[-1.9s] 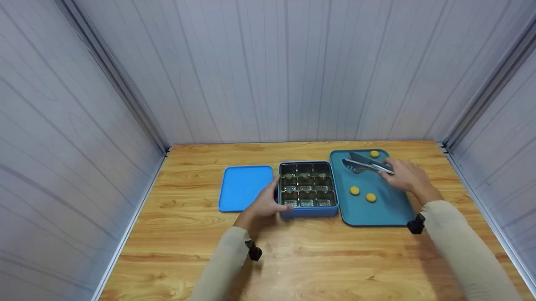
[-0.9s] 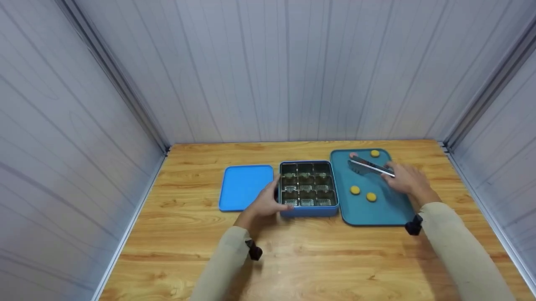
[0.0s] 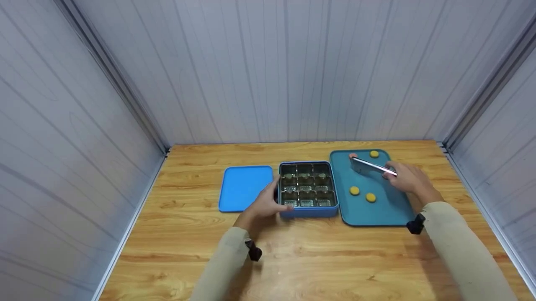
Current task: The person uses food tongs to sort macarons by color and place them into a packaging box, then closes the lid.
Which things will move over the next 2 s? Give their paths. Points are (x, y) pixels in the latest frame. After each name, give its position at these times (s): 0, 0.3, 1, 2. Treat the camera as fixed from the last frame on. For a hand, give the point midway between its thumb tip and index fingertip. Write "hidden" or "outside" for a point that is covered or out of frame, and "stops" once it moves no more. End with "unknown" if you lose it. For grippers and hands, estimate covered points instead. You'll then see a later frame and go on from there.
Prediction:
metal food tongs: (373, 166) (372, 166) (365, 164) (343, 169)
right hand: (382, 170) (380, 169) (374, 167) (352, 171)

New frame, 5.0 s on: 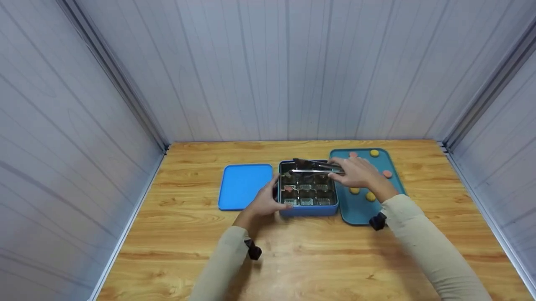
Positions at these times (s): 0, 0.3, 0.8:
metal food tongs: (317, 168) (325, 162) (336, 153)
right hand: (325, 168) (333, 164) (346, 155)

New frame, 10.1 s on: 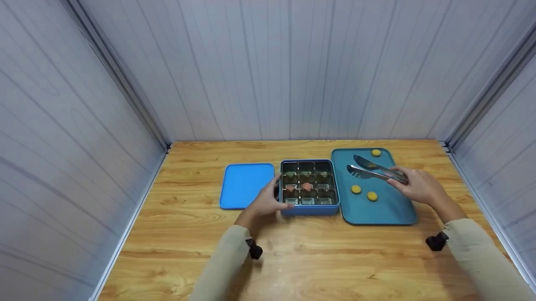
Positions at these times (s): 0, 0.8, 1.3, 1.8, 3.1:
metal food tongs: (377, 170) (400, 165) (402, 172) (403, 175) (397, 172)
right hand: (385, 175) (408, 170) (411, 179) (410, 182) (408, 178)

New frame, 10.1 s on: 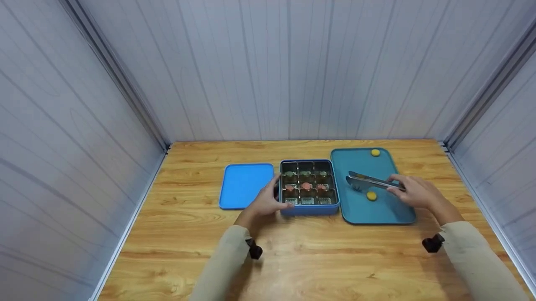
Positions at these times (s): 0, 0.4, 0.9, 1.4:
metal food tongs: (373, 181) (372, 176) (365, 171) (352, 172)
yellow macaron: (357, 182) (355, 176) (349, 171) (336, 172)
right hand: (382, 185) (382, 180) (376, 175) (361, 174)

